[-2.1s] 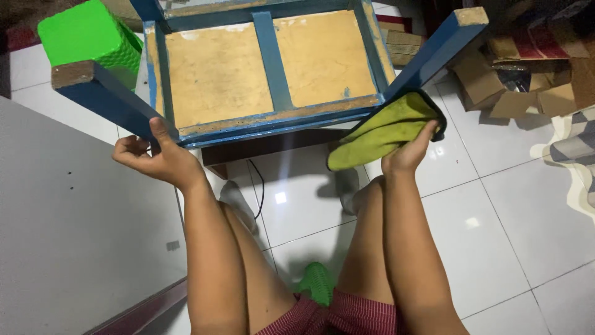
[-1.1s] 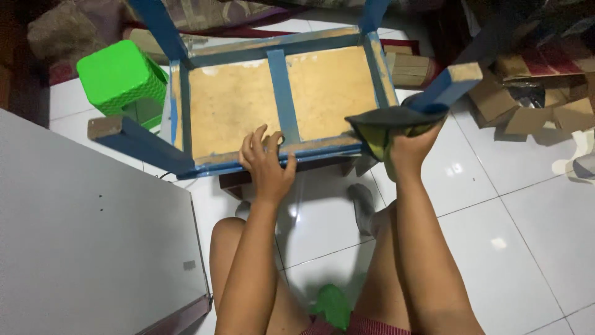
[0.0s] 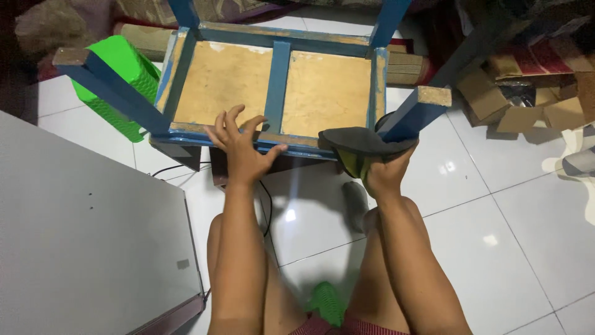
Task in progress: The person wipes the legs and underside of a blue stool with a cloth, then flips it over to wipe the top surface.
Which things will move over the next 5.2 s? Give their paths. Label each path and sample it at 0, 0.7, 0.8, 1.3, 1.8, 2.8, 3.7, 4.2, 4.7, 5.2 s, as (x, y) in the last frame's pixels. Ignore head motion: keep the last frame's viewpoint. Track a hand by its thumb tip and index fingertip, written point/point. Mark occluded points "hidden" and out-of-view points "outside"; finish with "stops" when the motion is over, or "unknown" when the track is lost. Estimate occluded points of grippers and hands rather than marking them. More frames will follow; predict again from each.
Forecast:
blue wooden stool: (277, 90) (272, 90) (272, 91) (268, 91) (268, 92) (271, 87) (272, 88) (266, 87) (267, 85) (266, 83)
yellow-green and grey cloth: (364, 149) (388, 135) (369, 145) (385, 120) (359, 148) (323, 172) (365, 182) (393, 100) (379, 125) (361, 136)
left hand: (286, 145)/(265, 123) (291, 145)/(262, 135) (291, 145)/(263, 135) (291, 145)/(261, 134) (288, 145)/(260, 136) (256, 140)/(214, 120) (251, 140)/(223, 111) (224, 135)/(214, 110) (221, 140)/(221, 111) (198, 119)/(199, 105)
right hand: (369, 140)/(399, 124) (405, 113)/(419, 103) (377, 127)/(401, 112) (404, 94)/(425, 83) (368, 132)/(381, 120) (334, 172)/(339, 155) (398, 163)/(378, 158) (386, 96)/(406, 82) (381, 117)/(389, 102) (374, 116)/(390, 101)

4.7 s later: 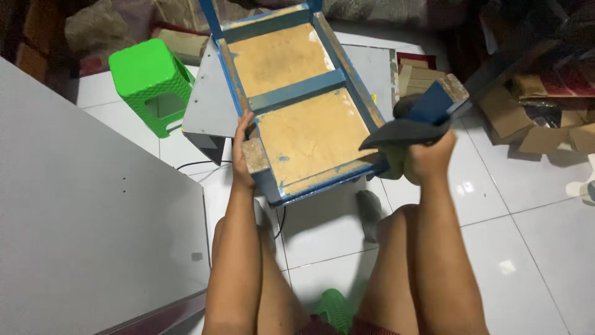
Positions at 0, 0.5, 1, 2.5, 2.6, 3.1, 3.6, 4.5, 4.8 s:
blue wooden stool: (297, 93) (296, 91) (302, 87) (305, 86) (305, 87) (301, 86) (305, 85) (311, 85) (316, 85)
yellow-green and grey cloth: (402, 138) (385, 148) (389, 139) (361, 164) (365, 163) (373, 152) (393, 140) (348, 163) (354, 163)
left hand: (250, 142)/(252, 114) (229, 121)/(230, 108) (273, 170)/(252, 147) (250, 155)/(243, 144) (249, 154)/(242, 143) (249, 153)/(242, 143) (251, 152)/(243, 142) (309, 174)/(290, 159) (336, 178)/(331, 157)
right hand: (405, 130)/(413, 117) (399, 129)/(415, 116) (402, 121)/(426, 109) (366, 154)/(376, 143) (372, 150)/(381, 137) (384, 145)/(396, 126) (407, 130)/(424, 110) (357, 158)/(369, 143) (359, 159)/(373, 138)

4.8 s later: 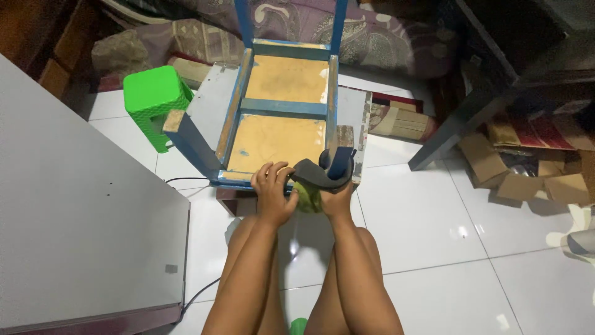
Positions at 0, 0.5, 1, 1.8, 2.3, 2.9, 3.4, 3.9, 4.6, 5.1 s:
blue wooden stool: (284, 110) (279, 114) (276, 115) (279, 114) (279, 112) (284, 111) (284, 111) (279, 125) (241, 105) (302, 138)
yellow-green and grey cloth: (314, 181) (320, 184) (328, 179) (315, 187) (309, 187) (321, 192) (347, 216) (347, 222) (333, 184) (378, 173)
left hand: (295, 192)/(291, 171) (297, 196)/(291, 176) (292, 197)/(289, 177) (290, 198)/(286, 178) (291, 195)/(282, 174) (292, 192)/(281, 176) (276, 191)/(276, 170) (279, 201)/(276, 183) (206, 150)/(178, 128) (181, 184)/(165, 161)
right hand: (319, 177)/(333, 160) (325, 170)/(335, 159) (332, 166)/(347, 150) (321, 182)/(328, 171) (314, 175)/(326, 161) (335, 190)/(342, 166) (388, 209)/(361, 191) (373, 208)/(353, 196) (355, 170)/(342, 164) (426, 131)/(409, 116)

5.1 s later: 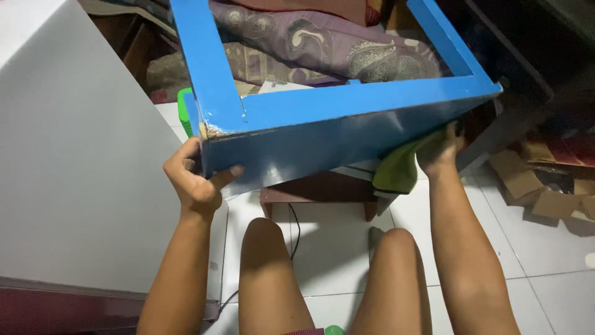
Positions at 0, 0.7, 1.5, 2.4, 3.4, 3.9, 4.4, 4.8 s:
blue wooden stool: (339, 126) (332, 86) (333, 239) (335, 262) (321, 301) stops
yellow-green and grey cloth: (404, 163) (516, 161) (527, 234) (478, 235) (301, 259) (314, 275) (315, 286) (358, 204)
left hand: (236, 167)/(222, 146) (174, 49)/(194, 60) (185, 184)/(191, 182) (227, 220)/(227, 223) (274, 275)/(257, 239) outside/(303, 289) (268, 280)/(277, 267) (259, 219)/(258, 206)
right hand: (452, 118)/(433, 106) (526, 49)/(511, 61) (507, 184)/(486, 202) (455, 209)/(452, 221) (333, 287)/(316, 269) outside/(328, 298) (352, 278)/(352, 261) (426, 211)/(426, 210)

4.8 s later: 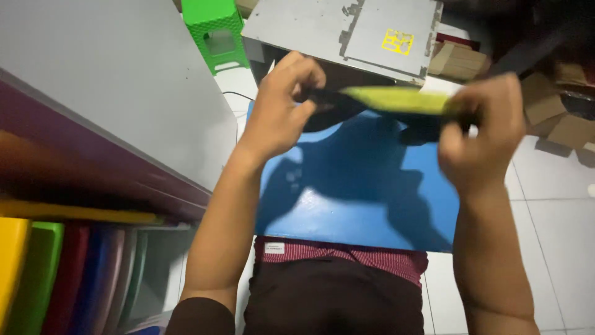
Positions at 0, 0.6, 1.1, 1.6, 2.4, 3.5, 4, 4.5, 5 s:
blue wooden stool: (358, 172) (358, 172) (350, 172) (354, 175) (345, 171) (348, 173) (343, 175) (348, 171) (354, 174)
yellow-green and grey cloth: (390, 104) (329, 191) (279, 175) (287, 155) (442, 182) (302, 149) (424, 164) (377, 201) (282, 194)
left hand: (307, 109)/(311, 92) (256, 174)/(263, 160) (204, 157)/(215, 144) (187, 168)/(204, 149) (249, 168)/(247, 157) (220, 164)/(224, 159) (235, 166)/(236, 161) (221, 163)/(230, 159) (231, 161)/(236, 149)
right hand: (445, 124)/(447, 118) (316, 203)/(317, 158) (247, 176)/(239, 150) (251, 160)/(249, 131) (441, 152)/(462, 136) (276, 151)/(275, 123) (417, 150)/(429, 126) (350, 218)/(354, 184) (250, 200)/(242, 170)

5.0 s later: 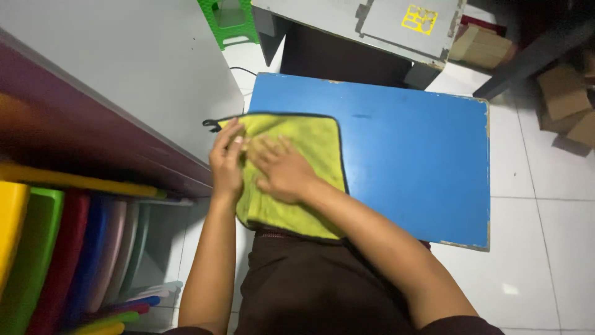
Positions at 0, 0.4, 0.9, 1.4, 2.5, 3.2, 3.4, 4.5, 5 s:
yellow-green and grey cloth: (290, 175) (368, 133) (451, 207) (349, 188) (296, 163) (359, 129) (400, 160) (354, 179) (440, 185)
left hand: (239, 137)/(243, 125) (263, 144)/(264, 132) (260, 144)/(263, 133) (233, 137)/(243, 122) (214, 144)/(226, 125) (271, 152)/(266, 127) (281, 156)/(277, 132) (270, 146)/(267, 128) (277, 149)/(274, 134)
right hand: (256, 179)/(249, 147) (345, 118)/(353, 92) (451, 201)/(477, 182) (324, 213)/(311, 183) (263, 190)/(254, 155) (332, 129)/(341, 94) (374, 165)/(385, 129) (319, 197)/(331, 156) (416, 189)/(450, 164)

